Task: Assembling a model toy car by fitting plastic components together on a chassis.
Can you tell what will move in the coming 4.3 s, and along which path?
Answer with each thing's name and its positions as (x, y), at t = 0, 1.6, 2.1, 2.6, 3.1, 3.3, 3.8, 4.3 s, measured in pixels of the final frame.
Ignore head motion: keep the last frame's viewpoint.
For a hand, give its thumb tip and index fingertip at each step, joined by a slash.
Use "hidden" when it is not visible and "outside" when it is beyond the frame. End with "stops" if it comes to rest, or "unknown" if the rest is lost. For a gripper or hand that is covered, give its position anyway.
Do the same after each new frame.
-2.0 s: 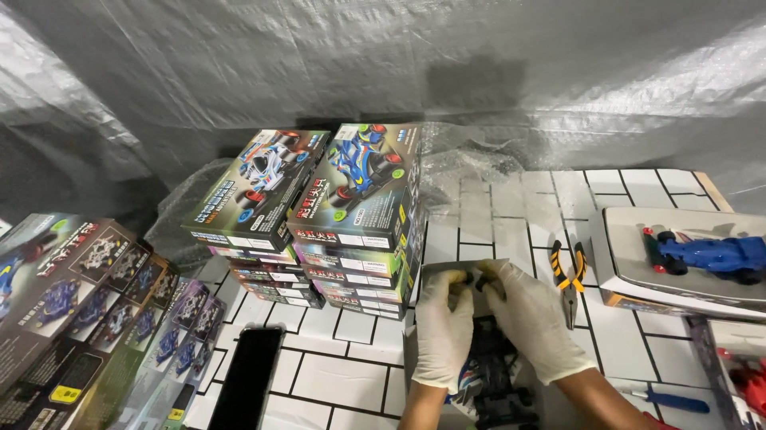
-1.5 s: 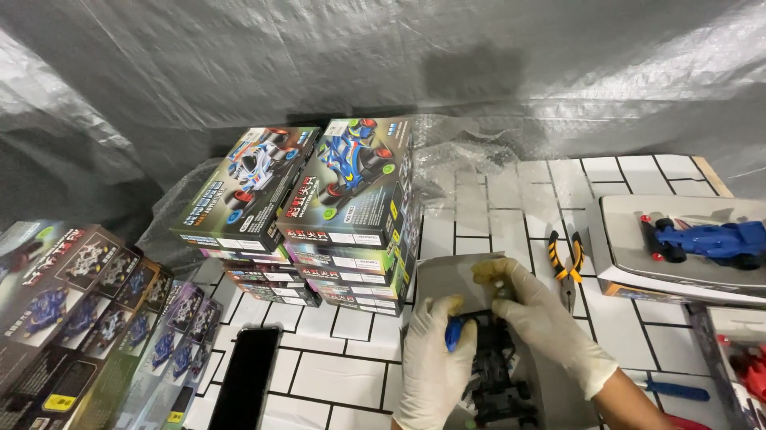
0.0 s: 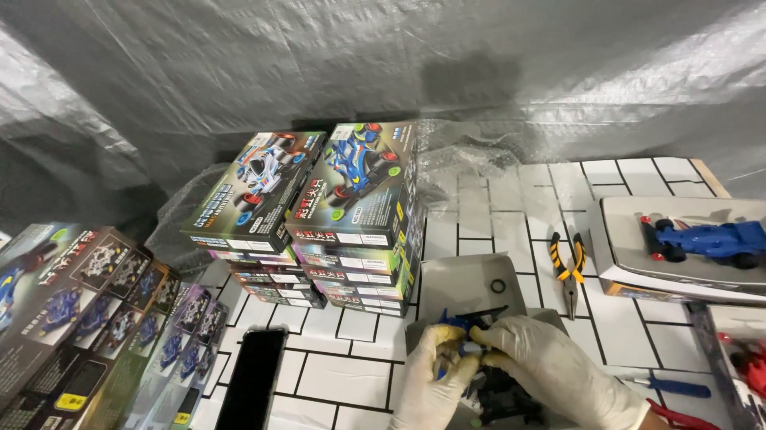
black toy car chassis: (497, 385) (497, 385) (497, 385) (516, 385) (478, 375) (469, 371) (473, 324) (466, 320)
wheel with metal axle: hidden hidden hidden hidden hidden hidden (501, 339) (465, 359)
right hand: (482, 361)/(473, 332) (634, 376)/(623, 373) (520, 294)/(504, 275) (511, 360)/(510, 343) (502, 392)/(489, 354) (503, 372)/(492, 344) (502, 350)/(497, 309) (504, 366)/(476, 341)

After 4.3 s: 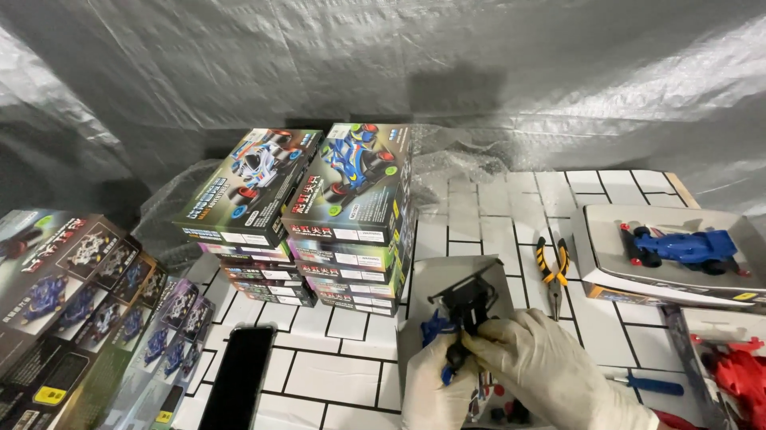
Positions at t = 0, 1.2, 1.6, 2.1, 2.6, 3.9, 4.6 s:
black toy car chassis: (467, 308) (484, 303) (483, 300) (485, 294) (439, 296) (457, 312) (434, 314)
wheel with metal axle: (457, 355) (470, 356) (462, 349) (467, 346) (497, 312) hidden hidden
left hand: (470, 353)/(474, 346) (487, 359)/(479, 347) (484, 361)/(485, 350) (484, 360)/(479, 348) (450, 346)/(449, 326) (446, 369)/(440, 316) (445, 360)/(430, 336)
right hand: (495, 362)/(468, 338) (488, 347)/(487, 342) (480, 355)/(483, 339) (489, 340)/(490, 339) (493, 331)/(490, 307) (461, 339)/(465, 336) (509, 338)/(483, 319)

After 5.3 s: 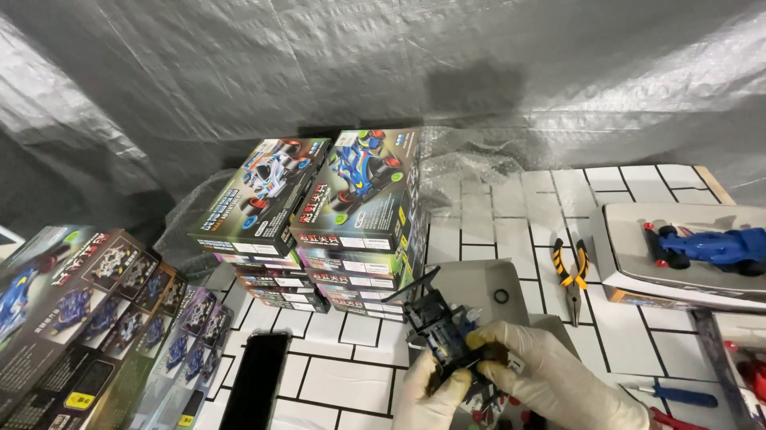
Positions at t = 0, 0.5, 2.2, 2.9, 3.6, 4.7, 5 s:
black toy car chassis: (440, 333) (421, 337) (497, 381) stops
black rubber tire: hidden hidden (489, 333) (481, 330) (494, 322) (508, 307) (497, 310)
wheel with metal axle: (491, 355) hidden (458, 372) (457, 347) (466, 342) (478, 327) (479, 333)
left hand: (464, 371)/(465, 344) (440, 368)/(448, 362) (477, 372)/(468, 351) (474, 341)/(469, 334) (490, 328)/(484, 326) (495, 320)/(495, 307) (476, 313)/(491, 320)
right hand: (481, 370)/(469, 351) (509, 344)/(484, 342) (486, 340)/(475, 316) (485, 342)/(484, 319) (500, 328)/(499, 317) (518, 316)/(504, 293) (528, 314)/(500, 299)

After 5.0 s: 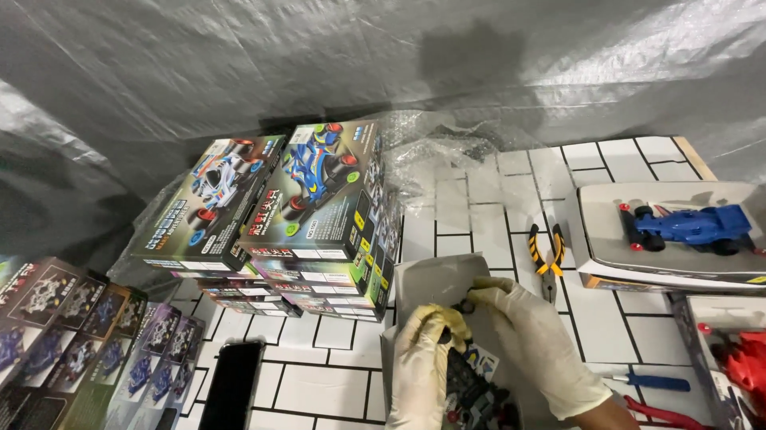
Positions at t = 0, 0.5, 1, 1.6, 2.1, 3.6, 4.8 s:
wheel with metal axle: (444, 337) (429, 346) (422, 342) (419, 380) hidden (423, 373) hidden
left hand: (440, 316)/(455, 323) (457, 330)/(456, 317) (427, 347)/(428, 335) (435, 392)/(416, 364) (424, 405)/(403, 398) (440, 361)/(434, 356) (432, 339)/(408, 328)
right hand: (497, 310)/(469, 295) (443, 352)/(441, 334) (449, 348)/(445, 332) (464, 366)/(434, 371) (478, 312)/(468, 316) (450, 359)/(452, 339) (500, 309)/(493, 293)

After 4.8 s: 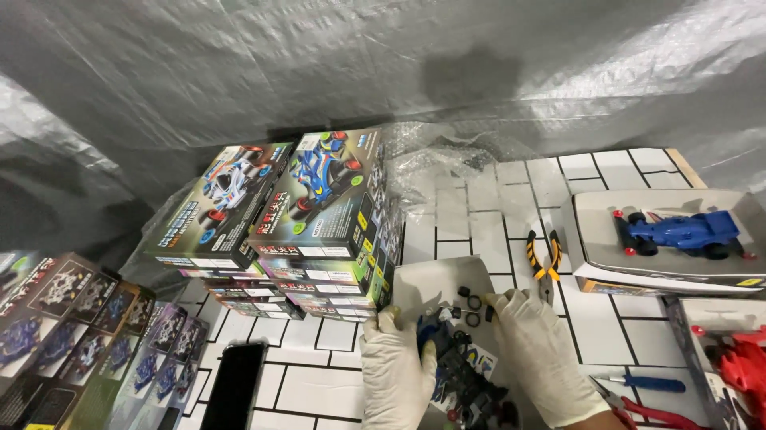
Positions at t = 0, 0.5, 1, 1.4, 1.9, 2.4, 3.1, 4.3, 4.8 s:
black toy car chassis: (461, 368) (421, 346) (387, 342) (406, 335) (451, 354) (459, 370) (459, 370) hidden hidden
cardboard model kit box: (458, 344) (458, 344) (458, 344) (458, 344) (458, 344) (459, 350) (460, 370) (481, 389) (481, 394)
blue car body shell: (429, 338) (429, 338) (434, 361) (442, 361) (435, 372) (435, 372) (435, 372) hidden hidden
left hand: (431, 339)/(408, 328) (396, 326)/(391, 315) (363, 315)/(356, 297) (379, 313)/(372, 302) (430, 314)/(416, 288) (419, 352)/(404, 342) (379, 370)/(379, 345) (413, 398)/(411, 371) (440, 426)/(417, 376)
right hand: (498, 310)/(491, 295) (484, 323)/(475, 308) (448, 387)/(434, 373) (456, 369)/(449, 340) (508, 348)/(499, 332) (510, 355)/(497, 324) (541, 355)/(542, 329) outside outside/(523, 408)

